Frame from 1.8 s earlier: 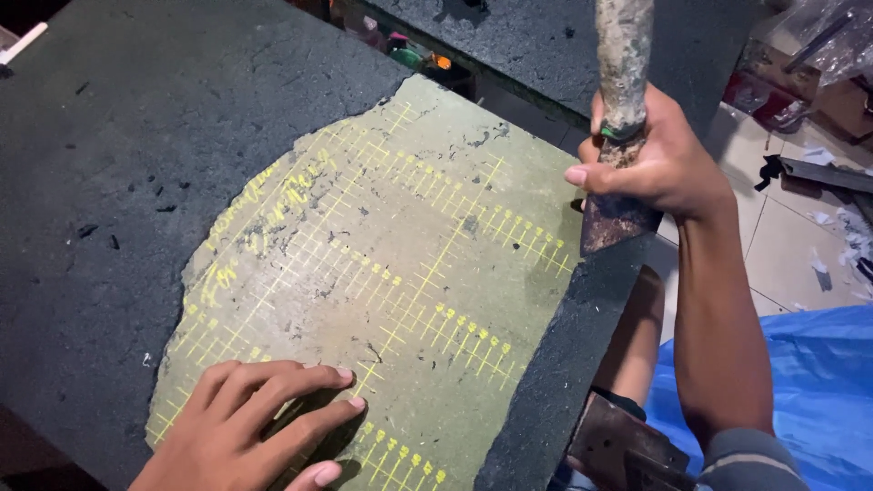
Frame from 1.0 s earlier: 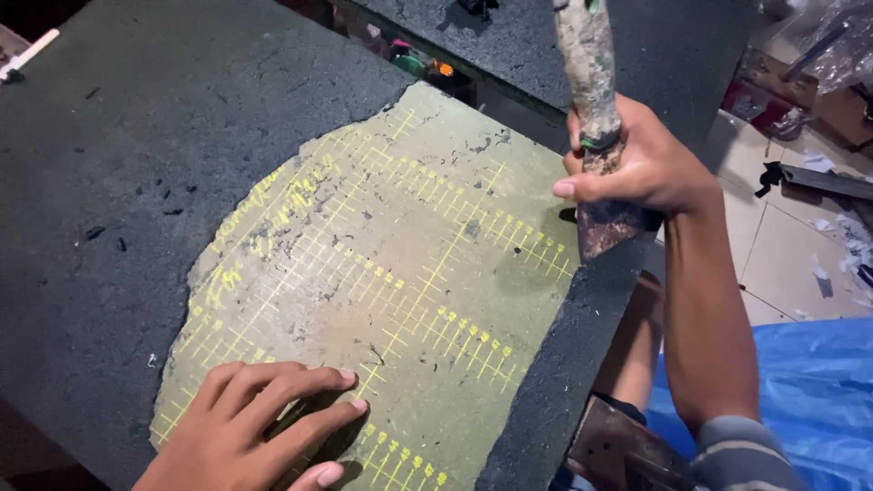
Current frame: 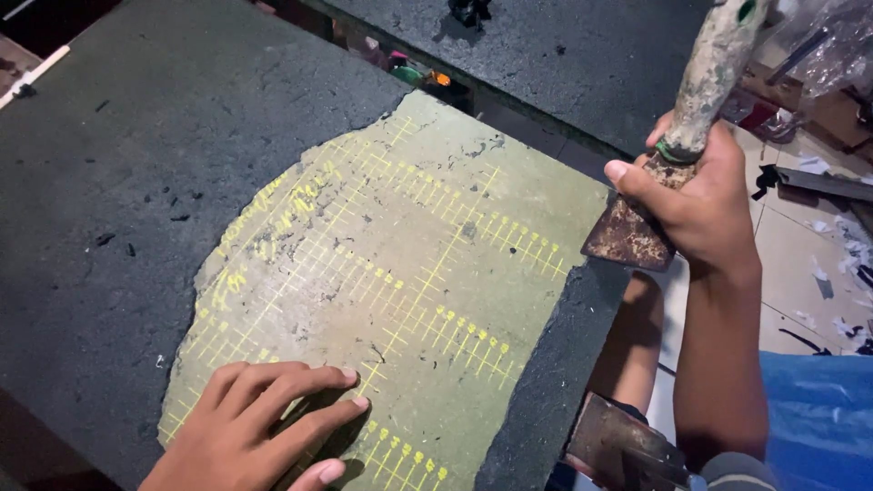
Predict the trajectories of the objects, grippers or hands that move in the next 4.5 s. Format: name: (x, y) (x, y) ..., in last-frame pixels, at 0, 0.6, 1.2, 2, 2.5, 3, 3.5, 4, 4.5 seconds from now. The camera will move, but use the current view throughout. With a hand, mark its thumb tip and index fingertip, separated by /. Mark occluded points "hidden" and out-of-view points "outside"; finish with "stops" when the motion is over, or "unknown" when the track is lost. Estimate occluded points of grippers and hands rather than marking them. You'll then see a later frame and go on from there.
rusty putty knife with a worn white and green handle: (679, 145) (658, 151) (680, 155) (660, 160) (669, 170) (701, 171) (680, 171) (668, 170) (664, 177)
right hand: (616, 166)/(656, 140) (594, 175)/(630, 134) (617, 172)/(656, 153) (594, 182)/(634, 148) (604, 192)/(643, 171) (630, 182)/(671, 172) (607, 186)/(652, 129) (597, 190)/(637, 129) (596, 202)/(636, 180)

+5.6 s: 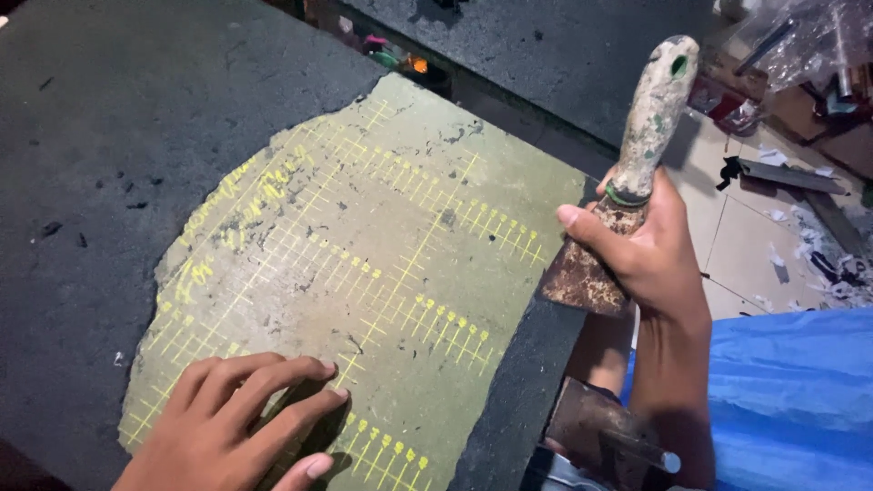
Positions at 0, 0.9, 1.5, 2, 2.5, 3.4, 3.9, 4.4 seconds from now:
rusty putty knife with a worn white and green handle: (629, 187) (649, 162) (645, 175) (652, 165) (634, 173) (634, 162) (646, 163) (638, 177)
right hand: (561, 211)/(602, 187) (580, 178)/(623, 156) (582, 194)/(616, 176) (586, 183)/(626, 163) (570, 200)/(608, 179) (571, 190)/(604, 159) (582, 181)/(622, 163) (575, 197)/(612, 171)

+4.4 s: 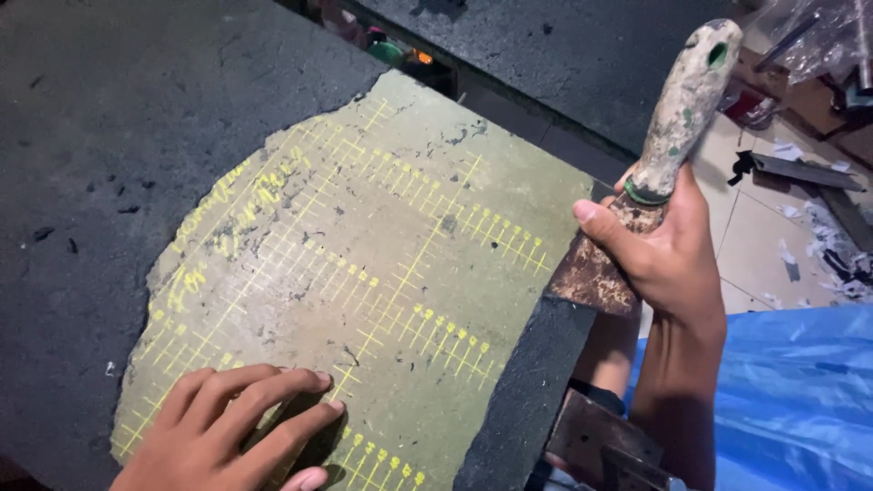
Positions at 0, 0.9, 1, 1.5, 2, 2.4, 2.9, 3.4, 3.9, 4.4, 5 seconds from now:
rusty putty knife with a worn white and green handle: (649, 184) (654, 193) (660, 192) (668, 174) (629, 163) (611, 170) (599, 164) (592, 160) (579, 167) (597, 158) (589, 174)
left hand: (327, 467)/(336, 404) (331, 474)/(334, 411) (323, 476)/(337, 405) (314, 478)/(334, 408) (312, 474)/(332, 406) (294, 430)/(278, 298) (561, 256)/(548, 194) (554, 227)/(550, 216) (547, 246)/(522, 239) (557, 223)/(540, 237) (551, 250)/(531, 237)
right hand: (582, 205)/(622, 177) (588, 202)/(629, 181) (594, 203)/(630, 195) (604, 174)/(642, 165) (542, 171)/(624, 127) (527, 178)/(631, 108) (533, 213)/(573, 159) (565, 248)/(584, 256) (557, 259)/(580, 268) (578, 240)/(587, 269) (564, 258)/(588, 278)

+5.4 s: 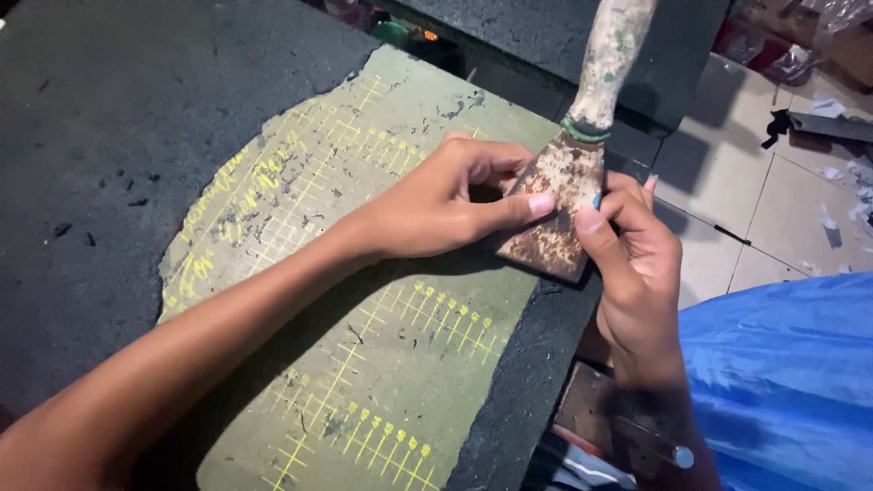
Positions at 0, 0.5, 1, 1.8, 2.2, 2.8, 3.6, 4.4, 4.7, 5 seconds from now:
rusty putty knife with a worn white and green handle: (589, 121) (596, 124) (591, 144) (577, 133) (589, 125) (571, 135) (573, 133) (558, 146) (569, 145) (582, 138)
left hand: (553, 203)/(550, 214) (550, 196)/(514, 204) (547, 217)/(515, 216) (545, 213)/(510, 211) (549, 203)/(519, 207) (540, 218)/(533, 211) (538, 210)/(517, 208) (535, 228)/(492, 233) (539, 219)/(523, 227) (539, 207)/(516, 215)
right hand: (582, 215)/(592, 246) (571, 213)/(587, 238) (561, 234)/(594, 257) (565, 222)/(584, 251) (579, 211)/(584, 241) (562, 226)/(583, 251) (564, 224)/(575, 252) (552, 234)/(580, 264) (558, 234)/(577, 262) (565, 227)/(577, 257)

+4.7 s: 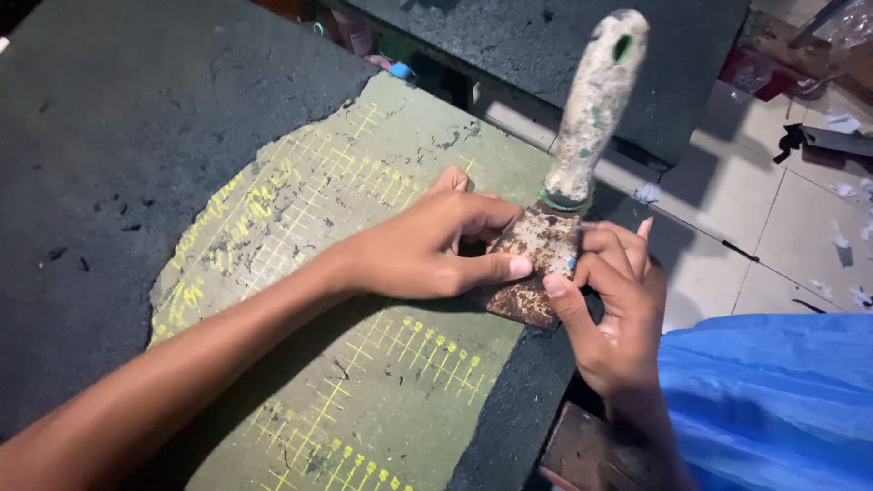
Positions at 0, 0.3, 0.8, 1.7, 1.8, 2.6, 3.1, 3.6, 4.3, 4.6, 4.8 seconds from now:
rusty putty knife with a worn white and green handle: (565, 191) (578, 184) (568, 195) (559, 164) (559, 170) (666, 217) (661, 230) (651, 240) (658, 241) (653, 244) (652, 249)
left hand: (531, 269)/(516, 272) (531, 257)/(509, 258) (530, 274)/(505, 277) (534, 254)/(555, 243) (536, 260)/(500, 262) (540, 316)/(537, 286) (560, 310)/(544, 300) (549, 318)/(523, 310) (546, 313)/(529, 313) (554, 322)/(515, 314) (548, 323)/(504, 318)
right hand: (552, 279)/(571, 307) (560, 271)/(572, 301) (547, 282)/(574, 316) (657, 273)/(627, 270) (677, 279)/(642, 276) (594, 239)/(624, 210) (570, 262)/(617, 229) (566, 268)/(613, 240) (577, 263)/(622, 237) (568, 264)/(617, 233) (566, 272)/(616, 244)

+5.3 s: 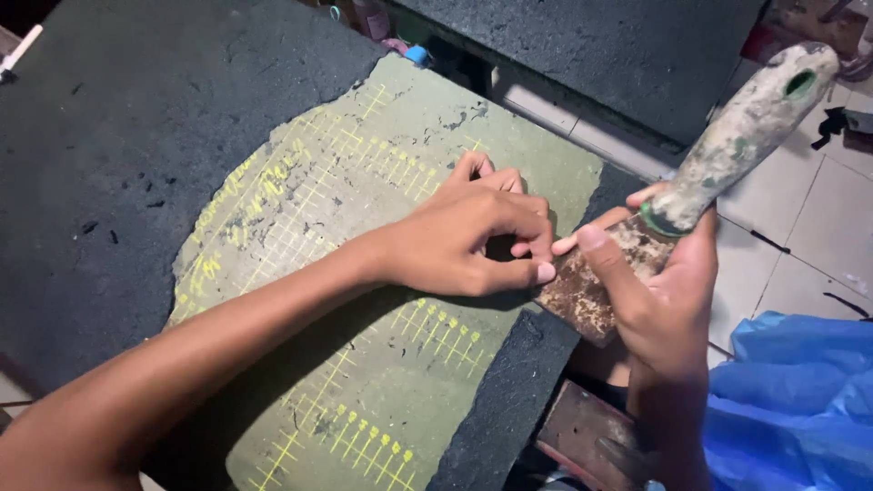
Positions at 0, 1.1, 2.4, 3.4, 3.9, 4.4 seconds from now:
rusty putty knife with a worn white and green handle: (671, 213) (665, 232) (654, 231) (658, 248) outside (827, 282)
left hand: (558, 275)/(529, 282) (539, 292)/(531, 305) (539, 306)/(519, 297) (521, 304)/(506, 322) (511, 396)/(539, 311) outside/(424, 424)
right hand: (585, 223)/(636, 202) (592, 240)/(638, 224) (577, 242)/(616, 222) (604, 255)/(636, 235) outside (762, 272)/(801, 254)

